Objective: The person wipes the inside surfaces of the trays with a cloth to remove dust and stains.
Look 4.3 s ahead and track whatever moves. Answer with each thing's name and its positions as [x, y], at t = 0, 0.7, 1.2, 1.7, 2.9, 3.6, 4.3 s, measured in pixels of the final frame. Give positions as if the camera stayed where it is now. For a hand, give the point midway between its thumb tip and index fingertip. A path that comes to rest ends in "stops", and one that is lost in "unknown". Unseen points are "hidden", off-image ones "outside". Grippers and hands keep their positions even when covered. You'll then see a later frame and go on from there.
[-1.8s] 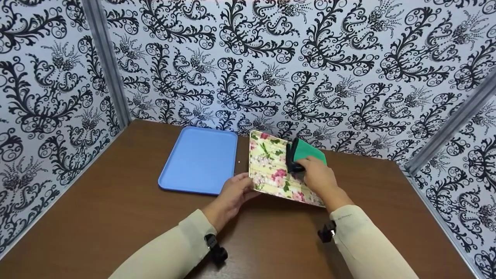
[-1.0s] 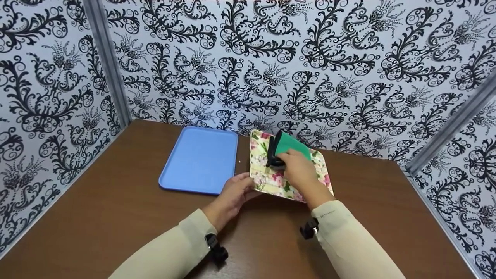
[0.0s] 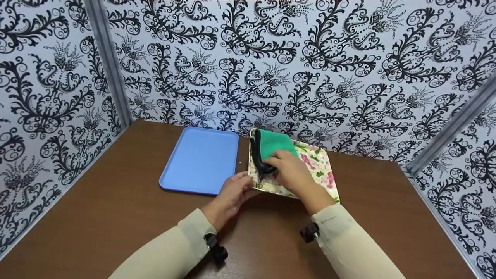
floral patterned tray: [291, 167] [291, 167] [290, 167] [290, 167] [289, 166] [287, 161] [283, 158]
green cloth with black edge: [272, 151] [295, 157] [306, 158] [311, 159] [286, 160] [281, 161] [303, 159]
right hand: [272, 169] [294, 176] [309, 174] [312, 174] [281, 177] [284, 180] [305, 175]

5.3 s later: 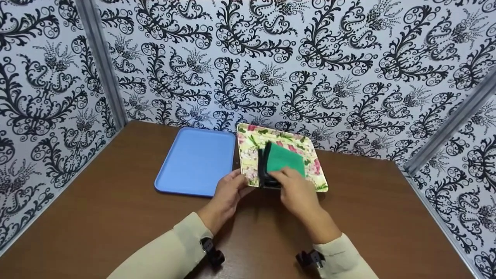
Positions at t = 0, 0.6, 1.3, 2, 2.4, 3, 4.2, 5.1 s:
floral patterned tray: [280, 158] [280, 159] [281, 159] [277, 158] [276, 157] [284, 162] [283, 165] [283, 168]
green cloth with black edge: [281, 163] [267, 163] [278, 165] [306, 166] [321, 167] [336, 173] [340, 174] [354, 191]
right hand: [279, 181] [265, 183] [281, 184] [309, 183] [323, 183] [352, 168] [357, 167] [353, 208]

